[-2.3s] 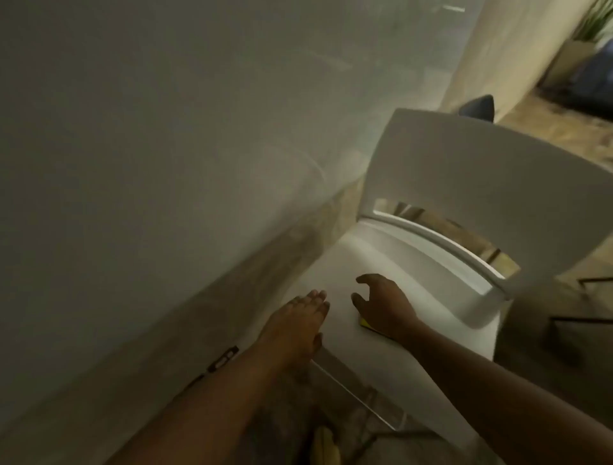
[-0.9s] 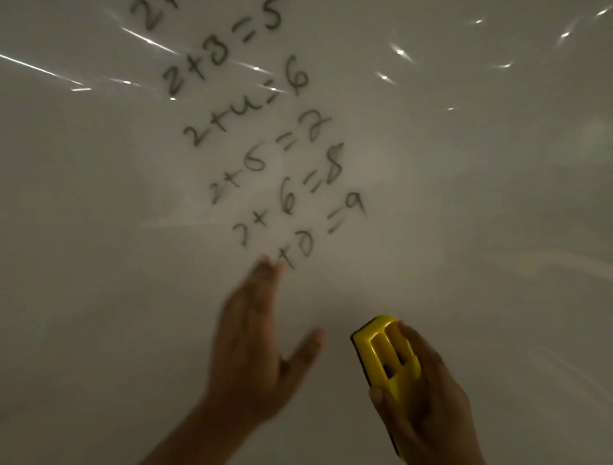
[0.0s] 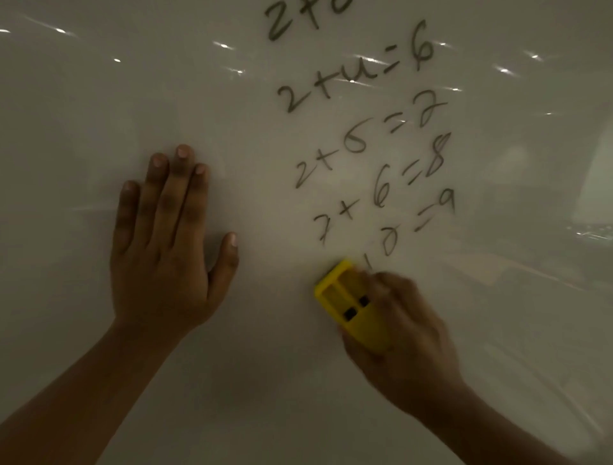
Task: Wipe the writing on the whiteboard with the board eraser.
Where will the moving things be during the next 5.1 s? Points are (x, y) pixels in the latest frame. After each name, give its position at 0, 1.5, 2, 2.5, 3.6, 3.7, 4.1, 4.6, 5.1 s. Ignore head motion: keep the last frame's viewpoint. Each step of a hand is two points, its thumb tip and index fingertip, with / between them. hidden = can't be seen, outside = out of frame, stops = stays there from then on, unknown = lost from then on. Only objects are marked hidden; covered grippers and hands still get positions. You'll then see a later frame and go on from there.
yellow board eraser: (366, 318) (449, 276) (492, 235) (506, 245) (478, 184) (450, 227) (480, 199) (358, 272) (376, 225)
right hand: (346, 333)/(360, 272) (420, 290)/(438, 229) (446, 252)/(473, 191) (469, 259)/(495, 203) (431, 214)/(456, 150) (423, 241)/(437, 180) (445, 214)/(481, 151) (350, 284)/(344, 234) (355, 244)/(362, 186)

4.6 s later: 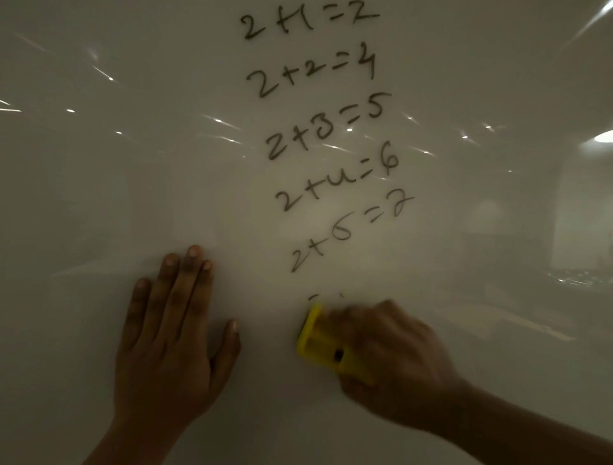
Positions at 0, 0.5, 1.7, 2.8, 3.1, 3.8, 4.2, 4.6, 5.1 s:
yellow board eraser: (352, 354) (367, 307) (306, 315) (413, 235) (467, 185) (325, 218) (298, 192) (304, 151) (333, 164)
left hand: (226, 317)/(199, 261) (224, 315)/(197, 261) (223, 316)/(197, 263) (216, 214)/(178, 149) (216, 214)/(178, 149) (213, 214)/(175, 152) (198, 210)/(176, 155) (199, 213)/(179, 159) (205, 214)/(182, 157)
right hand: (345, 361)/(337, 313) (348, 321)/(351, 268) (296, 324)/(286, 269) (383, 252)/(404, 206) (443, 178)/(483, 132) (301, 243)/(303, 199) (279, 216)/(277, 151) (278, 176)/(288, 109) (312, 178)/(316, 109)

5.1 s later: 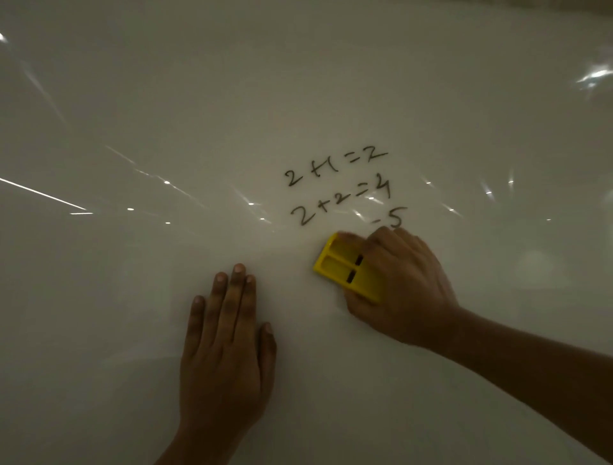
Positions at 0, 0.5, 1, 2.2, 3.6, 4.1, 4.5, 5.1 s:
yellow board eraser: (364, 274) (394, 263) (368, 229) (302, 208) (358, 252) (319, 229) (366, 401) (476, 352)
left hand: (259, 325)/(241, 279) (258, 324)/(240, 278) (258, 323)/(240, 278) (258, 325)/(239, 280) (255, 330)/(239, 285) (250, 348)/(241, 302) stops
right hand: (347, 287)/(345, 232) (380, 272)/(383, 217) (355, 238)/(357, 187) (285, 221)/(293, 170) (349, 273)/(328, 223) (305, 248)/(306, 203) (354, 379)/(339, 341) (457, 346)/(462, 312)

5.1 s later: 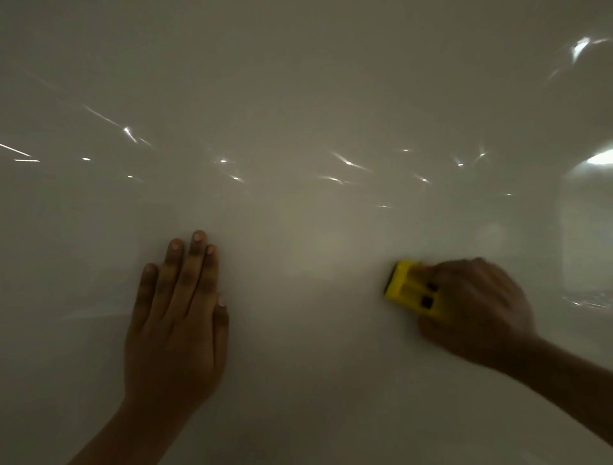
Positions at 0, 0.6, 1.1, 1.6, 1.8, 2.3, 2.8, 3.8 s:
yellow board eraser: (443, 300) (371, 122) (286, 318) (405, 268) (414, 342) (503, 245) (445, 294) outside
left hand: (211, 296)/(202, 245) (213, 301)/(201, 248) (210, 301)/(202, 254) (209, 297)/(201, 248) (207, 298)/(200, 248) (209, 299)/(201, 250) (209, 309)/(197, 260) outside/(330, 443)
right hand: (425, 295)/(433, 263) (339, 124)/(362, 70) (278, 340)/(255, 291) (382, 285)/(389, 240) (395, 347)/(401, 308) (473, 239)/(511, 206) (423, 290)/(429, 263) outside/(355, 442)

